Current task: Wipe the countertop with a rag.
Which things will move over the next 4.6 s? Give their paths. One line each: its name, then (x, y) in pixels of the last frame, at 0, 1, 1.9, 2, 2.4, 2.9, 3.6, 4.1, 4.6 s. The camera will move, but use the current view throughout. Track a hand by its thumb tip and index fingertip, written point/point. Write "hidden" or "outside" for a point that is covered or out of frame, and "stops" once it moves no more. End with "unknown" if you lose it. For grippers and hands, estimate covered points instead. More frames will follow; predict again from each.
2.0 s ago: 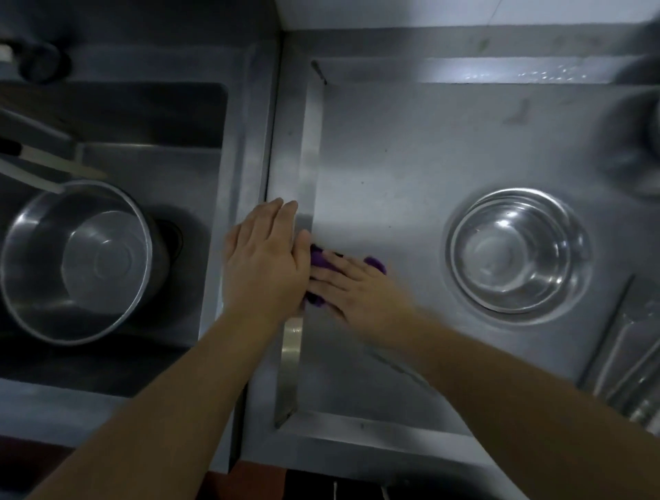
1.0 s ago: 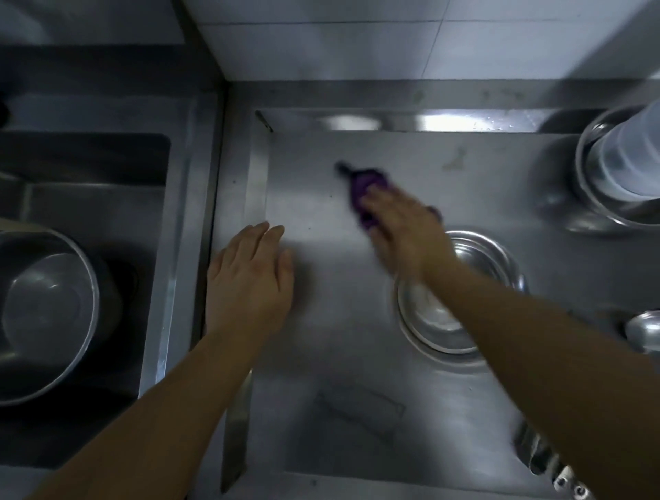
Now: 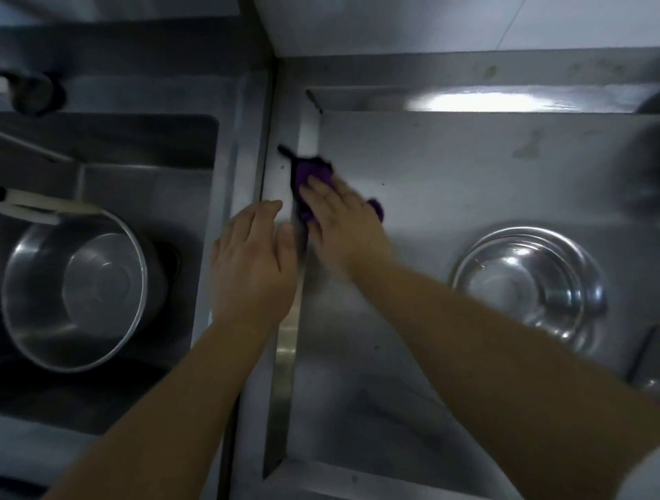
purple rag: (324, 193) (594, 327) (427, 281) (419, 305) (393, 421) (395, 477) outside hidden hidden
left hand: (279, 226)/(276, 207) (380, 288)/(371, 258) (334, 318)/(326, 280) (338, 323)/(332, 284) (330, 390)/(320, 353) (325, 473)/(337, 425) outside unknown
right hand: (314, 220)/(310, 189) (569, 325)/(606, 309) (414, 296)/(420, 264) (403, 326)/(407, 291) (367, 456)/(371, 408) outside/(395, 469) outside unknown

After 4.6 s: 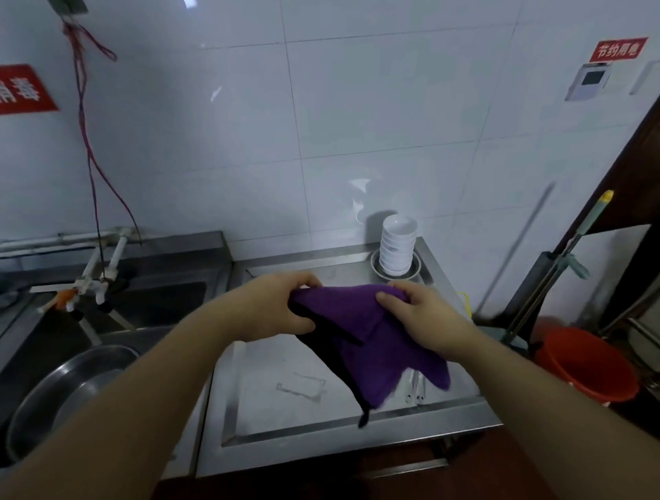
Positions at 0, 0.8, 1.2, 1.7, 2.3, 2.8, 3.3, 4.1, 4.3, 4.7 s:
purple rag: (369, 335) (397, 363) (380, 334) (400, 330) (456, 391) (488, 455) (454, 418) (443, 421) stops
bunch of steel ladles: (416, 386) (416, 386) (416, 386) (416, 386) (416, 386) (416, 386) (416, 386) (416, 386) (416, 386) (433, 303)
left hand: (316, 323)/(325, 297) (360, 338)/(365, 328) (330, 276)/(342, 283) (337, 310)/(338, 310) (393, 398)/(400, 394) (420, 450)/(428, 443) (392, 404)/(390, 402) (394, 396)/(378, 389) (396, 381)/(382, 372) (404, 367)/(386, 356)
right hand: (377, 294)/(377, 304) (386, 349)/(378, 325) (429, 341)/(438, 338) (474, 310)/(475, 313) (522, 386)/(519, 385) (539, 428)/(533, 428) (503, 388)/(496, 390) (467, 365)/(466, 365) (449, 354)/(450, 356) (421, 349)/(430, 353)

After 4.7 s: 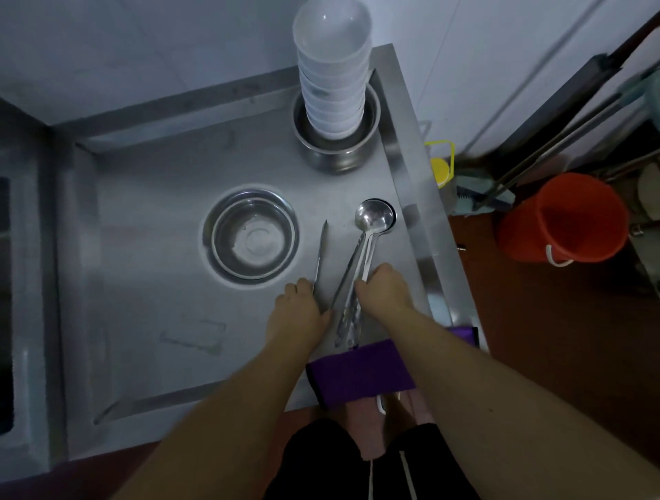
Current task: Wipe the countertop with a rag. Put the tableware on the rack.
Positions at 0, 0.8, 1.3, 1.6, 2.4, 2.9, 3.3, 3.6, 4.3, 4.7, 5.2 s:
steel tongs: (329, 280) (327, 272) (284, 280) (251, 271) outside outside outside outside hidden hidden outside
bunch of steel ladles: (364, 266) (370, 266) (382, 265) (363, 252) (273, 419) outside outside outside hidden hidden hidden
left hand: (333, 308)/(308, 288) (316, 303)/(299, 287) (253, 319)/(252, 307) (207, 330)/(210, 313) outside outside outside outside unknown
right hand: (361, 279)/(375, 278) (367, 277)/(377, 272) (386, 283)/(391, 280) (381, 269)/(382, 275) (311, 398)/(315, 420) outside outside outside unknown

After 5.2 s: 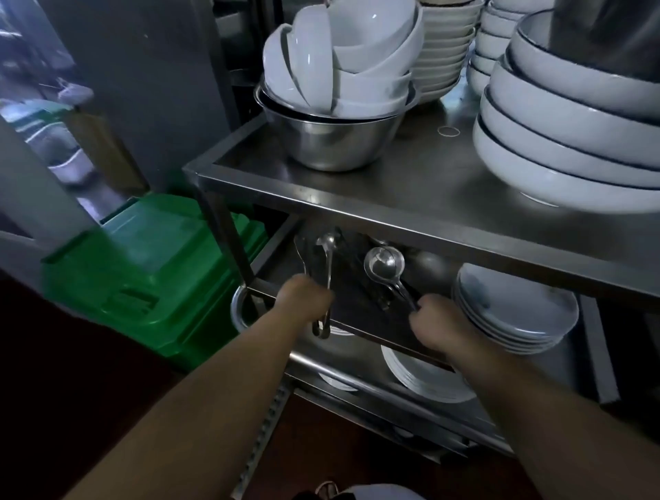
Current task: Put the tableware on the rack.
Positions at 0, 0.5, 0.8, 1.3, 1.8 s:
steel tongs: (318, 280) (317, 269) (319, 275) (304, 272) (300, 272)
bunch of steel ladles: (409, 300) (414, 298) (412, 299) (381, 284) (362, 277)
left hand: (328, 295)/(318, 302) (335, 277)/(329, 287) (344, 278)/(336, 289) (323, 277)/(322, 283) (302, 283)/(306, 297)
right hand: (414, 313)/(417, 319) (420, 310)/(422, 313) (416, 311)/(417, 313) (383, 292)/(388, 296) (371, 286)/(371, 280)

